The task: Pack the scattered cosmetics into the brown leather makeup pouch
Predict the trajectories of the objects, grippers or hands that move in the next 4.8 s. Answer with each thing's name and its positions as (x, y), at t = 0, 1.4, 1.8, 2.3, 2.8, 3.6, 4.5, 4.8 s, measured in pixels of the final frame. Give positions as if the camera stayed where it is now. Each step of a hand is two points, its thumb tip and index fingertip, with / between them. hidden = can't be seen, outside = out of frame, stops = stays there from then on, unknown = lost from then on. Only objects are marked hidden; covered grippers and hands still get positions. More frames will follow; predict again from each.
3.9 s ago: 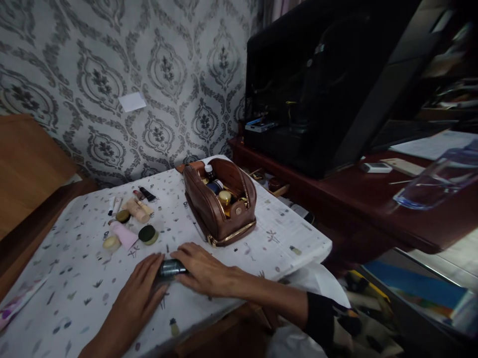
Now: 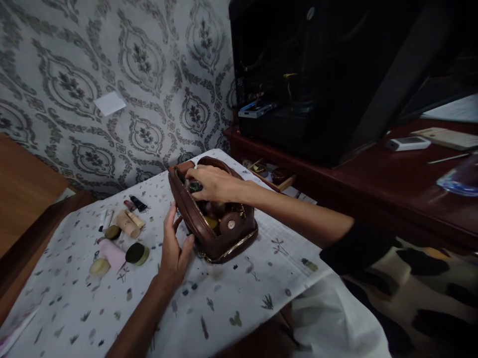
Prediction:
small pale yellow cosmetic container: (99, 268) (99, 268) (99, 268) (99, 268) (99, 268) hidden (87, 279) (85, 276)
left hand: (192, 234)/(174, 205) (191, 234)/(179, 208) (191, 234)/(180, 208) (188, 232)/(175, 207) (171, 235)/(170, 220) (101, 276)/(89, 257) (94, 283)/(92, 271) (89, 280)/(90, 267)
right hand: (191, 195)/(187, 183) (195, 190)/(186, 186) (196, 189)/(186, 190) (197, 175)/(189, 173) (166, 278)/(188, 283) (142, 255)/(150, 263) (141, 262)/(150, 270) (140, 262)/(150, 270)

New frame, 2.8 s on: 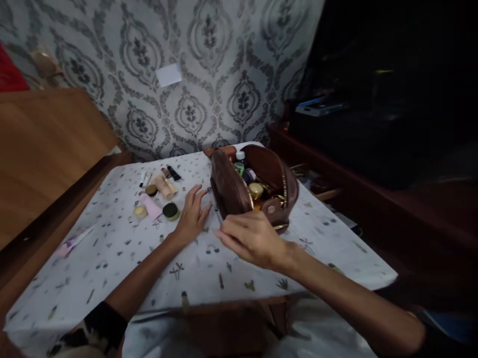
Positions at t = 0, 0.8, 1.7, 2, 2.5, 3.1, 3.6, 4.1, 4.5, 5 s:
pink cosmetic tube: (151, 207) (151, 207) (151, 207) (151, 207) (153, 212) (153, 224) (147, 244) (145, 255) (144, 258) (162, 230)
small pale yellow cosmetic container: (140, 212) hidden (132, 218) (130, 216) (122, 214) stops
left hand: (208, 205)/(207, 192) (140, 220)/(133, 204) (136, 223)/(135, 214) (132, 220)/(133, 211) (142, 213)/(154, 203) (156, 226)/(155, 217) (146, 255)/(144, 241) (146, 264)/(143, 251) (133, 273)/(135, 261) (157, 236)/(153, 236)
right hand: (216, 230)/(227, 240) (178, 213)/(182, 222) (176, 218)/(182, 227) (176, 219)/(182, 227) (176, 219)/(182, 227) (176, 219)/(182, 227) (177, 219)/(182, 227) (177, 220)/(182, 228) (168, 230)/(174, 238) (160, 220)/(169, 227)

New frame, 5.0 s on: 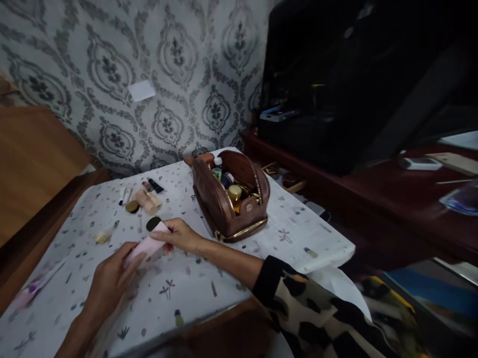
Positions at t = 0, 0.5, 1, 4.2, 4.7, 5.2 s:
pink cosmetic tube: (147, 246) (162, 224) (204, 202) (199, 243) (199, 243) (194, 242)
left hand: (143, 253)/(139, 254) (156, 210)/(156, 223) (179, 194)/(181, 196) unknown
right hand: (144, 235)/(155, 241) (172, 217)/(167, 215) (213, 196)/(209, 181) unknown

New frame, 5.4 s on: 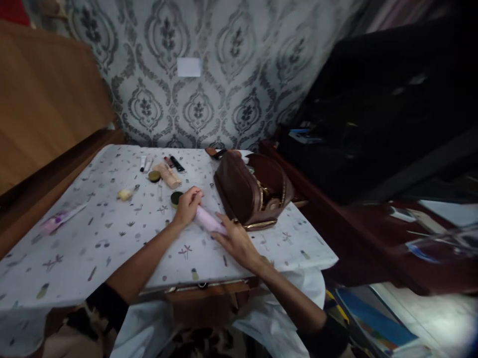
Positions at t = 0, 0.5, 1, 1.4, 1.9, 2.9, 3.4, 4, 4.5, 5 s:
pink cosmetic tube: (210, 221) (247, 214) (339, 198) (315, 192) (265, 177) (300, 147) (308, 150) (289, 146) (275, 151) (253, 164)
left hand: (203, 193)/(204, 198) (242, 172)/(242, 180) (291, 178)/(284, 178) (259, 195)/(269, 186) (256, 197)/(268, 184) (252, 197)/(266, 185) (252, 198)/(268, 182) (258, 162)/(256, 165) (240, 158)/(240, 159) (238, 156)/(237, 158)
right hand: (213, 231)/(212, 220) (255, 231)/(249, 224) (373, 207)/(345, 206) (327, 191)/(325, 202) (265, 174)/(263, 174) (303, 142)/(304, 151) (312, 143)/(325, 157) (290, 138)/(295, 148) (274, 144)/(273, 150) (252, 163)/(248, 163)

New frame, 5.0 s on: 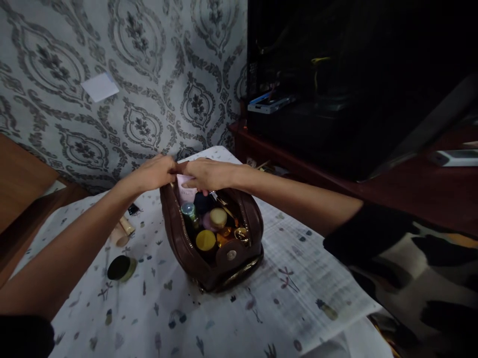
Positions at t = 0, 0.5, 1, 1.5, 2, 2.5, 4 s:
left hand: (174, 178)/(176, 180) (189, 173)/(193, 172) (179, 181)/(175, 187) (176, 179)/(184, 189) (159, 176)/(175, 170) (106, 249)/(117, 238) (104, 257)/(132, 240)
right hand: (187, 186)/(183, 186) (174, 194)/(180, 187) (190, 197)/(188, 183) (189, 196)/(188, 184) (188, 196)/(185, 180) (188, 192)/(181, 186) (130, 289)/(133, 265)

